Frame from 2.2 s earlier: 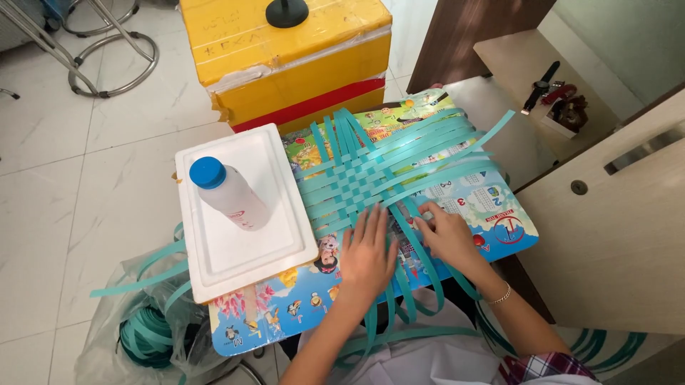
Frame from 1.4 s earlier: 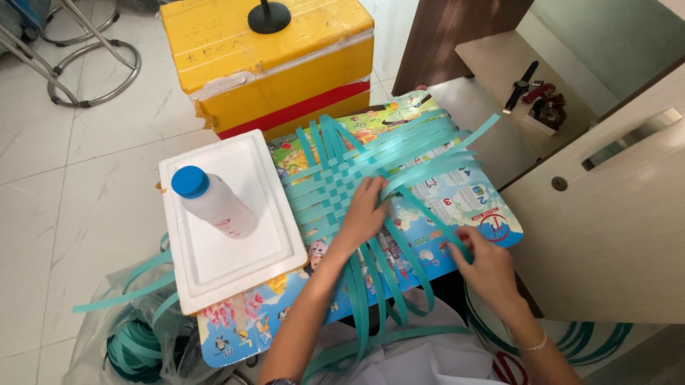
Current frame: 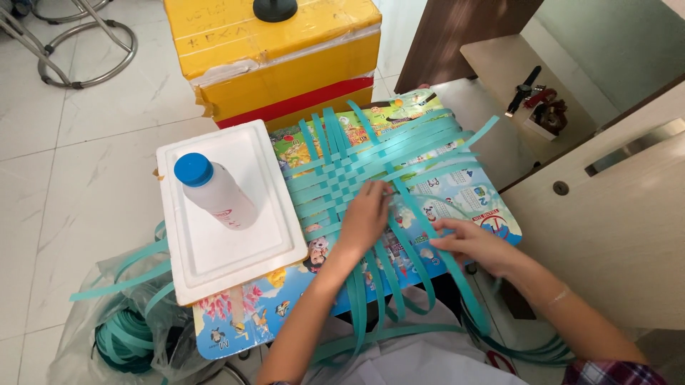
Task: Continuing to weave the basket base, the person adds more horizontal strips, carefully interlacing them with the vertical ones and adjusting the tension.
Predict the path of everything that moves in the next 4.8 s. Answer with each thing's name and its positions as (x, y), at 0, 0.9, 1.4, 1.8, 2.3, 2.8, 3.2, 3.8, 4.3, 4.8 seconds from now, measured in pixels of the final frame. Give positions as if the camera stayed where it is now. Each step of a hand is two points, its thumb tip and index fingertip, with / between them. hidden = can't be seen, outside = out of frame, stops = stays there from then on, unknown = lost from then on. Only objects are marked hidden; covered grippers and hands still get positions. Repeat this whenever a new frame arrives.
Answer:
teal plastic strip: (430, 230) (385, 221) (385, 221) (385, 221) (397, 223) (399, 217) (395, 217) (399, 218) (399, 218) (393, 220)
left hand: (389, 199)/(390, 193) (327, 244)/(326, 227) (332, 245)/(323, 223) (363, 241)/(324, 225) (360, 237)/(324, 220) (359, 238)/(324, 219) (361, 232)/(339, 213) (363, 237)/(343, 213) (362, 232)/(347, 213) (380, 234)/(367, 211)
right hand: (439, 242)/(435, 232) (483, 209)/(476, 197) (478, 177)/(455, 154) (430, 203)/(435, 185) (390, 216)/(396, 204) (392, 209)/(393, 203) (386, 207)/(389, 193) (466, 139)/(463, 148) (397, 209)/(403, 197) (382, 211)/(391, 186)

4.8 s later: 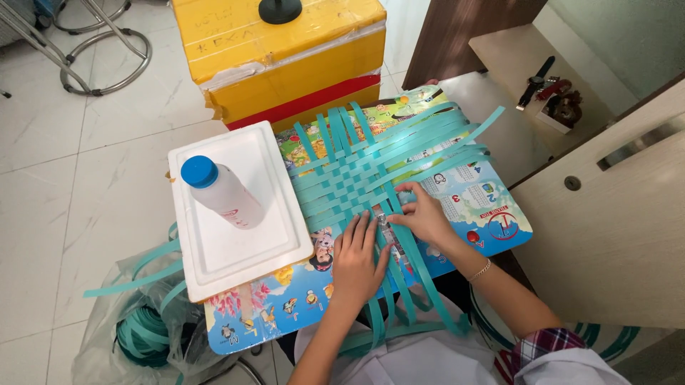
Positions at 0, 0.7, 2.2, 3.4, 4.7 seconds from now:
teal plastic strip: (404, 227) (397, 225) (423, 223) (461, 277) (421, 230)
left hand: (391, 243)/(377, 219) (371, 227)/(368, 203) (398, 220)/(388, 179) (352, 245)/(332, 228) (393, 179)/(412, 177)
right hand: (393, 217)/(401, 192) (386, 215)/(394, 192) (446, 224)/(454, 212) (431, 205)/(417, 195) (428, 271)/(405, 275)

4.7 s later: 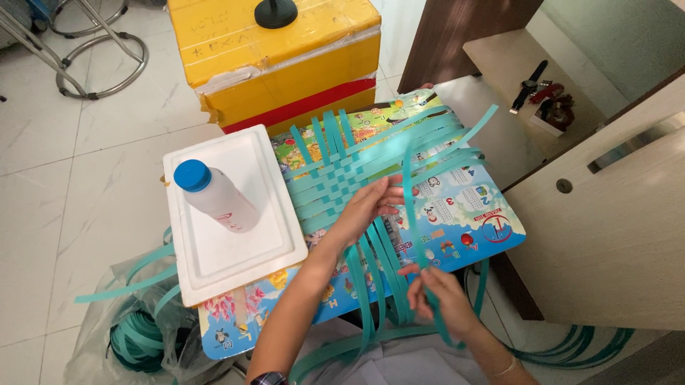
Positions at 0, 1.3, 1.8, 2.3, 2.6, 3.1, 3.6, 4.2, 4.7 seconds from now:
teal plastic strip: (414, 230) (343, 232) (351, 229) (362, 243) (365, 251) (373, 250) (374, 248) (379, 241) (382, 232)
left hand: (385, 180)/(405, 178) (320, 178)/(314, 157) (341, 185)/(339, 167) (370, 209)/(372, 188) (374, 216)/(377, 199) (380, 212)/(375, 192) (383, 213)/(379, 202) (380, 201)/(371, 191) (369, 184)/(359, 165)
right hand: (421, 271)/(398, 275) (399, 196)/(402, 187) (396, 182)/(399, 177) (402, 187)/(402, 177) (410, 193)/(406, 179) (394, 168)/(400, 175) (390, 172)/(380, 173) (392, 175)/(380, 170) (361, 156)/(354, 146)

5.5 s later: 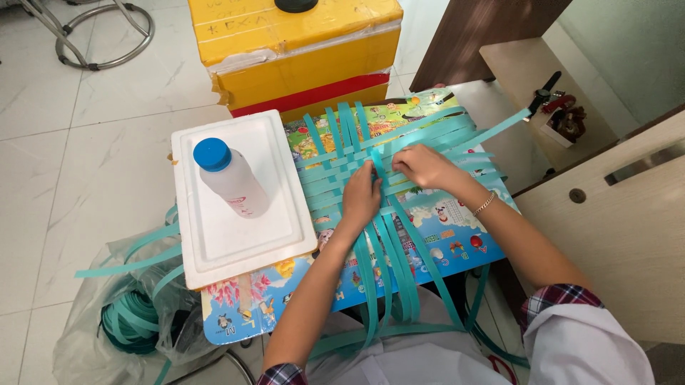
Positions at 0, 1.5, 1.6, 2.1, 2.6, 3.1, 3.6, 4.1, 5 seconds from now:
left hand: (380, 180)/(377, 176) (387, 177)/(402, 176) (387, 176)/(405, 171) (388, 185)/(380, 173) (389, 184)/(383, 169) (390, 185)/(382, 169) (389, 186)/(404, 171) (387, 185)/(395, 170) (387, 189)/(389, 159)
right hand: (398, 165)/(394, 170) (395, 148)/(387, 149) (393, 151)/(386, 150) (413, 165)/(405, 160) (410, 166)/(408, 154) (403, 166)/(402, 154) (394, 145)/(400, 148) (406, 146)/(396, 155) (411, 156)/(393, 157)

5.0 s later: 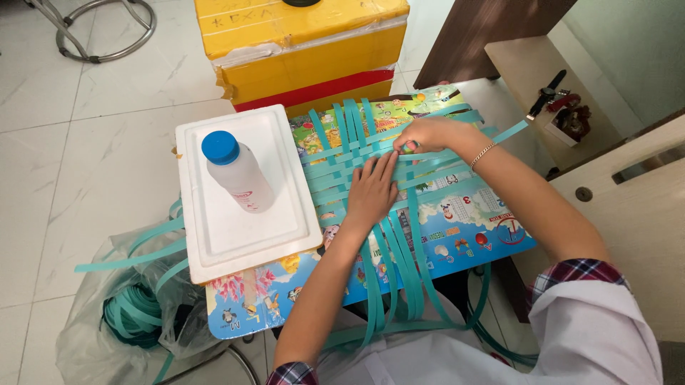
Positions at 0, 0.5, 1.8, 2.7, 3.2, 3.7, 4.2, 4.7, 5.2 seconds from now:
teal plastic strip: (415, 231) (400, 226) (416, 212) (406, 212) (410, 214) (402, 199) (397, 199) (398, 194) (403, 204)
left hand: (392, 183)/(395, 153) (392, 182)/(396, 153) (387, 138)/(382, 138) (392, 142)/(392, 143) (395, 139)/(387, 142) (417, 235)/(416, 217) (407, 224)/(406, 212) (404, 217)/(404, 209) (401, 182)/(405, 169)
right hand: (417, 151)/(398, 152) (413, 159)/(407, 153) (388, 117)/(391, 121) (386, 110)/(389, 117) (392, 124)/(393, 122) (372, 92)/(373, 96) (380, 111)/(374, 98) (417, 196)/(407, 193) (414, 204)/(408, 189)

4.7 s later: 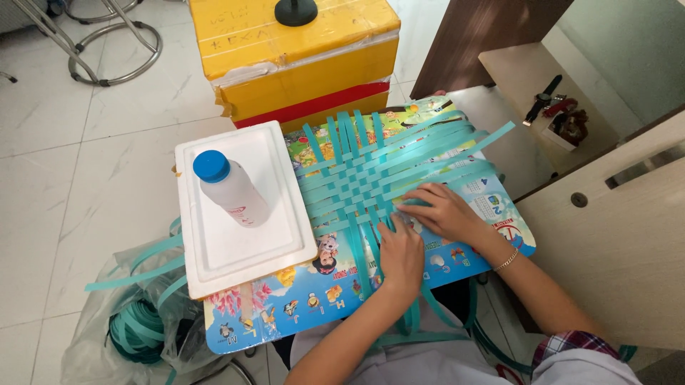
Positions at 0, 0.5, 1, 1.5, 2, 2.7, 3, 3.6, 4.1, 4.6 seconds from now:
teal plastic strip: (393, 210) (398, 220) (399, 222) (408, 235) (414, 242) (423, 258) (430, 231) stops
woven teal basket base: (356, 182) (356, 182) (358, 179) (354, 192) (358, 204) (355, 206) (361, 200) (366, 174) stops
left hand: (399, 234)/(399, 226) (395, 198)/(398, 186) (363, 163)/(354, 143) (318, 123)/(302, 122) (332, 125)/(313, 105) (329, 113)/(307, 93) (323, 116)/(300, 107) (363, 170)/(372, 143) (382, 180)/(376, 159) (421, 246)/(428, 215)
right hand: (410, 213)/(401, 209) (408, 220)/(402, 205) (375, 142)/(381, 131) (331, 114)/(340, 125) (343, 107)/(341, 107) (347, 85)/(344, 97) (355, 87)/(366, 114) (422, 249)/(427, 224) (406, 242)/(408, 222) (386, 150)/(381, 133)

